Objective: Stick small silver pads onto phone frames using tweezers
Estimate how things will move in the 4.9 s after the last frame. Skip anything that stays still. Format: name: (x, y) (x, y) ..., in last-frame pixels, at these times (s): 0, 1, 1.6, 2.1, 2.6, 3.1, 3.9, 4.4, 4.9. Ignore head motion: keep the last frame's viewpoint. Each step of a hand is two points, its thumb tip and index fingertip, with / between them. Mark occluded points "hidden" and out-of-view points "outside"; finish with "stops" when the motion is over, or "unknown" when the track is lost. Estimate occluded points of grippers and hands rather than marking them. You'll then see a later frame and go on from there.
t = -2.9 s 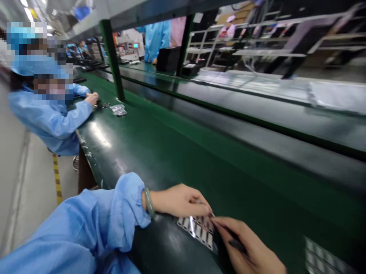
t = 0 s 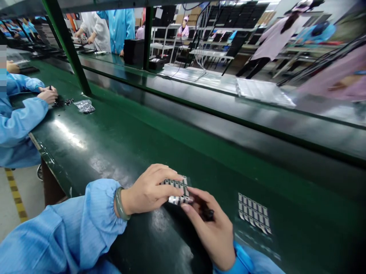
sheet of silver pads: (178, 190) (171, 188) (170, 190) (169, 199) (171, 193) (170, 196) (170, 196) (165, 209) (168, 214)
black tweezers: (208, 215) (199, 208) (201, 206) (204, 207) (206, 205) (205, 206) (205, 204) (196, 210) (198, 216)
left hand: (173, 188)/(182, 194) (177, 206)/(184, 184) (177, 200)/(182, 185) (177, 193)/(185, 184) (178, 192)/(183, 189) (177, 191)/(180, 192) (179, 188)/(180, 182) (179, 192)/(178, 195) (174, 201)/(172, 203)
right hand: (184, 202)/(186, 189) (180, 199)/(180, 190) (181, 198)/(178, 193) (183, 197)/(183, 190) (183, 193)/(182, 191) (184, 195)/(184, 191) (184, 194)/(183, 190) (178, 200)/(174, 202) (178, 206)/(174, 206)

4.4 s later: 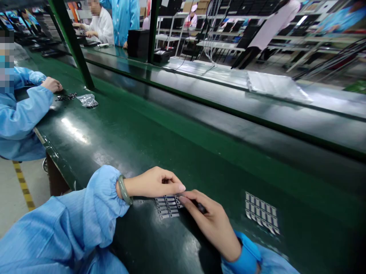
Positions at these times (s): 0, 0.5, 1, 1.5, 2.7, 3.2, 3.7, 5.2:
sheet of silver pads: (169, 205) (172, 211) (169, 214) (163, 214) (163, 213) (169, 205) (174, 206) (176, 203)
black tweezers: (201, 208) (203, 215) (190, 225) (190, 225) (187, 233) (217, 224) (281, 251) (312, 260)
small silver pad: hidden hidden hidden (170, 200) (170, 201) (191, 204) (244, 240) (248, 238)
left hand: (184, 189)/(183, 192) (179, 198)/(176, 200) (170, 198)/(175, 202) (171, 197)/(175, 202) (177, 197)/(176, 202) (175, 186)/(175, 190) (178, 185)/(176, 190) (183, 186)/(178, 191)
right hand: (183, 198)/(178, 199) (182, 203)/(178, 203) (187, 207)/(175, 200) (186, 207)/(174, 199) (191, 213)/(179, 200) (199, 210)/(200, 211) (254, 241)/(264, 261) (259, 229)/(269, 233)

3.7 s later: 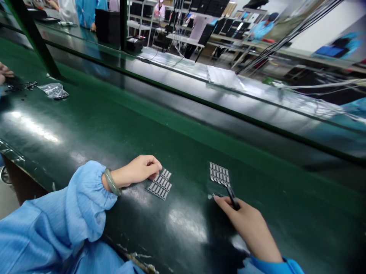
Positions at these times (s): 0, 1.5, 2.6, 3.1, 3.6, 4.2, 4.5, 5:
sheet of silver pads: (161, 183) (162, 181) (153, 191) (156, 188) (154, 184) (157, 187) (159, 190) (160, 192)
black tweezers: (232, 197) (250, 196) (181, 198) (184, 217) (212, 213) (242, 210) (191, 197) (183, 200)
small silver pad: hidden hidden hidden (168, 188) (188, 192) (212, 196) (225, 199) (225, 199)
left hand: (162, 165)/(160, 170) (166, 165)/(163, 170) (168, 178)/(166, 167) (162, 169)/(161, 158) (159, 166)/(158, 156) (163, 169)/(161, 157) (169, 172)/(165, 158) (167, 180)/(168, 162)
right hand: (217, 195)/(223, 207) (220, 185)/(226, 187) (172, 185)/(168, 184) (184, 194)/(175, 189) unknown

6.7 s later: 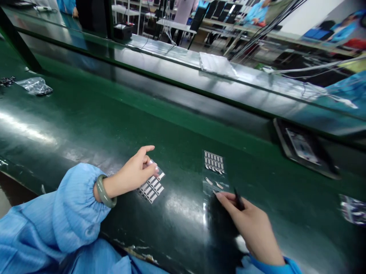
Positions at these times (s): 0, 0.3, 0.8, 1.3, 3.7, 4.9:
black tweezers: (238, 200) (237, 197) (181, 187) (181, 194) (261, 188) hidden
small silver pad: hidden hidden hidden (161, 178) (230, 181) (230, 181)
left hand: (156, 166)/(155, 148) (154, 164)/(154, 148) (162, 172)/(162, 153) (163, 171)/(160, 155) (156, 162)/(156, 149) (161, 180)/(162, 153)
right hand: (220, 193)/(221, 199) (221, 189)/(236, 191) (170, 179)/(165, 176) (171, 181)/(162, 175) (244, 178)/(247, 176) unknown

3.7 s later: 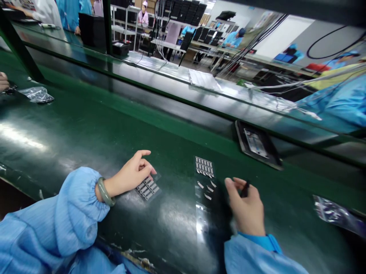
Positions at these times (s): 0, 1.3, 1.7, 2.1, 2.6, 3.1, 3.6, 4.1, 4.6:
sheet of silver pads: (148, 187) hidden hidden hidden (281, 195) stops
black tweezers: (245, 190) hidden hidden (217, 141) (154, 220) (280, 191) (248, 196) (247, 190) (223, 188)
black tray: (258, 145) (258, 145) (237, 132) (223, 123) (153, 176) (156, 181) (162, 207) (159, 200) (159, 200)
silver phone frame with blue strips: (256, 142) (256, 142) (235, 129) (223, 121) (155, 165) (156, 168) (157, 196) (154, 197) (154, 197)
small silver pad: (208, 197) (208, 197) (208, 197) (208, 197) (208, 197) (208, 197) (208, 197) (218, 200) hidden
left hand: (152, 167)/(151, 154) (156, 183)/(157, 158) (153, 169)/(150, 153) (144, 151)/(141, 140) (144, 162)/(139, 148) (142, 190)/(147, 183) (157, 244)/(153, 226) (217, 256)/(214, 224) (197, 194)/(195, 193)

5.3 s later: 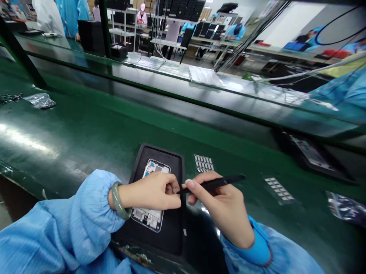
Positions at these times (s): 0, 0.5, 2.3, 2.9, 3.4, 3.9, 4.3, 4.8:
black tweezers: (213, 183) (208, 167) (180, 166) (183, 165) (173, 168) stops
silver phone frame with blue strips: (152, 195) (152, 196) (144, 196) (144, 196) (150, 203) stops
small silver pad: hidden (181, 169) (154, 168) (157, 166) (150, 170) stops
left hand: (178, 200)/(175, 196) (152, 188)/(159, 159) unknown
right hand: (186, 180)/(192, 185) (201, 162)/(198, 164) (166, 165)/(168, 165) (168, 162)/(171, 163) (160, 166)/(167, 167) (156, 166)/(165, 167) (155, 167)/(164, 168) (155, 168)/(162, 169)

